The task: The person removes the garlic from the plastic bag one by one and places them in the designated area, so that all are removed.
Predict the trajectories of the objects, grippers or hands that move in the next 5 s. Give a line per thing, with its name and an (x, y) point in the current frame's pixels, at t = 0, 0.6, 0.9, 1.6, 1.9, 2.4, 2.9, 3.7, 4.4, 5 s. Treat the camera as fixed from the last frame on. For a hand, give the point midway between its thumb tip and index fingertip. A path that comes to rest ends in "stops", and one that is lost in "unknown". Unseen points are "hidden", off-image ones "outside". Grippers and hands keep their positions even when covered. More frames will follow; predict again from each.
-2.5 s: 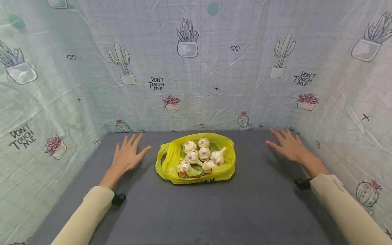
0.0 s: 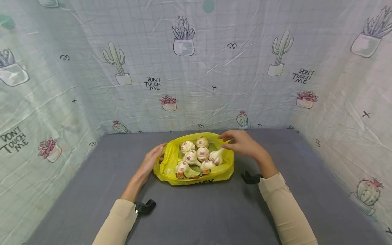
white garlic bulb: (216, 157) (216, 157) (216, 157) (216, 157) (216, 157) (216, 157) (216, 154) (216, 151) (217, 150) (222, 144)
left hand: (162, 145) (164, 148) (165, 149) stops
right hand: (219, 143) (219, 144) (218, 145) (217, 150) (217, 151) (216, 152) (217, 148) (218, 144) (219, 142) (225, 137)

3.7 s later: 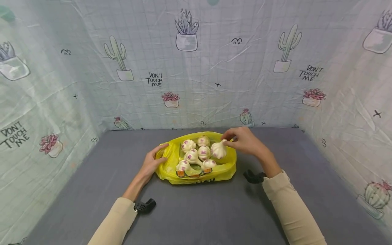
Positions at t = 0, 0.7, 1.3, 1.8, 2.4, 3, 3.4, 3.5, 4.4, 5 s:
white garlic bulb: (219, 150) (219, 149) (225, 143) (230, 139) (235, 137) (239, 135) (244, 133) (244, 133) (248, 133) (248, 135)
right hand: (221, 143) (222, 141) (229, 136) (234, 133) (240, 130) (245, 128) (249, 127) (250, 127) (253, 126) (253, 129)

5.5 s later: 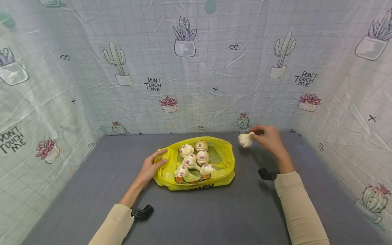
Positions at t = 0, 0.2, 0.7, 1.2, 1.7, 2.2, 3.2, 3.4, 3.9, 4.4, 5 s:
right hand: (250, 133) (249, 134) (248, 136) (247, 137) (248, 136) (247, 137) (247, 137) (247, 136) (248, 133) (247, 130) (242, 129)

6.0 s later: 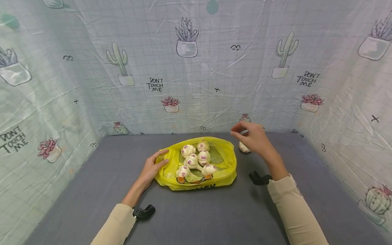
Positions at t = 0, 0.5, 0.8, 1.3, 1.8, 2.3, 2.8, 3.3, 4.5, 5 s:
white garlic bulb: (209, 170) (209, 170) (209, 170) (209, 170) (209, 170) (209, 170) (209, 170) (209, 170) (211, 159) (213, 156)
right hand: (230, 133) (221, 136) (215, 139) (208, 144) (203, 148) (206, 163) (208, 169) (209, 169) (206, 163) (209, 158)

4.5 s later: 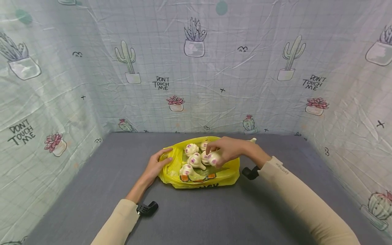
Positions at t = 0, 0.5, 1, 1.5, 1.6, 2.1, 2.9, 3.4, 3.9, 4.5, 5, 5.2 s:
white garlic bulb: (215, 159) (218, 155) (224, 152) (233, 151) (235, 149) (244, 144) (253, 137) (260, 134) (263, 132) (266, 131) (268, 130) (269, 131)
right hand: (210, 162) (214, 157) (220, 155) (228, 154) (230, 153) (239, 147) (250, 139) (256, 136) (260, 133) (262, 131) (264, 130) (265, 130)

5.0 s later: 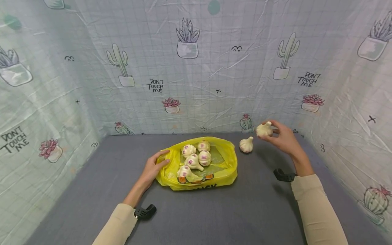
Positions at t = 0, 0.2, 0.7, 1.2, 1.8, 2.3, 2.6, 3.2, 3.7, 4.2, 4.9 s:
white garlic bulb: (264, 130) (265, 130) (265, 132) (264, 135) (265, 139) (265, 141) (264, 142) stops
right hand: (260, 130) (261, 130) (263, 132) (263, 134) (264, 138) (264, 140) (264, 141) (264, 143) (265, 143) (264, 143) (267, 137)

